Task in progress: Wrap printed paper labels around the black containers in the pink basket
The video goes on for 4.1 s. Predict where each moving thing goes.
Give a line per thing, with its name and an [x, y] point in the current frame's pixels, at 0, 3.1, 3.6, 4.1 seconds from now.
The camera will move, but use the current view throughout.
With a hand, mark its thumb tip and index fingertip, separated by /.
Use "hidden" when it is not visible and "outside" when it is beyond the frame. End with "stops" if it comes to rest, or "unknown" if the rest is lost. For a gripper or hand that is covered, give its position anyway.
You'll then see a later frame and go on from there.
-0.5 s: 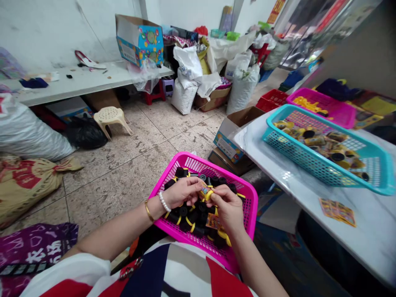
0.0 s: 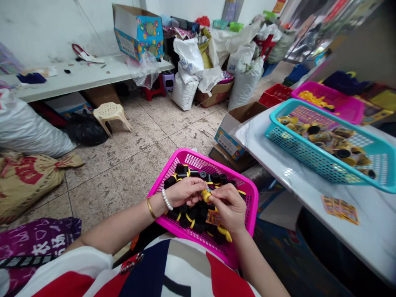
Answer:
black container with yellow cap and printed label: [206, 195] hidden [234, 185] [218, 199]
left hand: [210, 184]/[206, 191] [66, 159]/[76, 152] [193, 181]/[194, 173] [219, 194]/[218, 198]

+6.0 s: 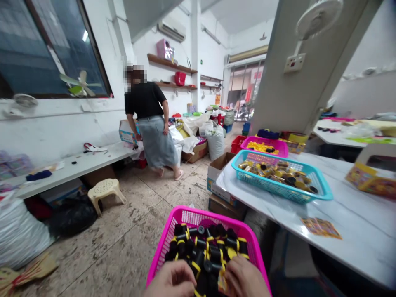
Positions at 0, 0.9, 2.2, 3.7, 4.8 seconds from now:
orange printed paper label: hidden [217, 238] hidden [202, 242] hidden
left hand: [198, 286]/[195, 285] [216, 240]/[217, 243] unknown
right hand: [228, 265]/[230, 276] [221, 239]/[222, 246] unknown

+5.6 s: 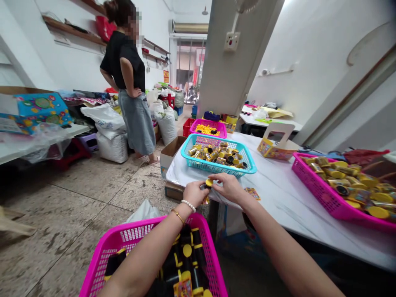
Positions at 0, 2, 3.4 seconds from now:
black container with yellow cap: [207, 184] [198, 202] [162, 261]
orange printed paper label: [206, 200] [138, 249] hidden
left hand: [208, 189]/[208, 183] [141, 224]/[141, 224] unknown
right hand: [212, 184]/[207, 179] [195, 209]/[191, 199] [160, 252]/[157, 242]

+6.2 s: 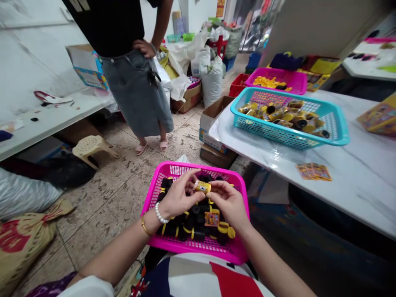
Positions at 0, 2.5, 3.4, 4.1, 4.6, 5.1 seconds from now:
left hand: [205, 194]/[204, 173] [123, 170]/[148, 161] [177, 207]/[181, 192] [113, 152]/[129, 153] [200, 202]/[200, 199] [212, 201]/[208, 197]

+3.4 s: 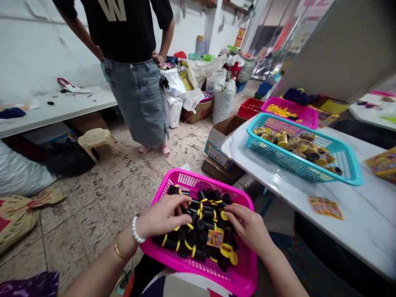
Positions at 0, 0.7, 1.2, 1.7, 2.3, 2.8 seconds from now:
orange printed paper label: hidden hidden [224, 221] [226, 228] [232, 213] [222, 209]
left hand: [191, 218]/[195, 202] [145, 151]/[155, 154] [214, 216]/[211, 213] [225, 217]/[218, 212] [232, 226]/[229, 219] [209, 200]/[209, 200]

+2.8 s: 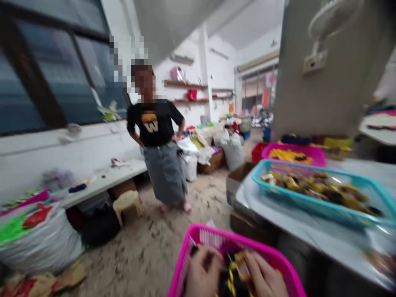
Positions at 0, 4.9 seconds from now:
left hand: [221, 247]/[224, 251] [181, 198]/[185, 202]

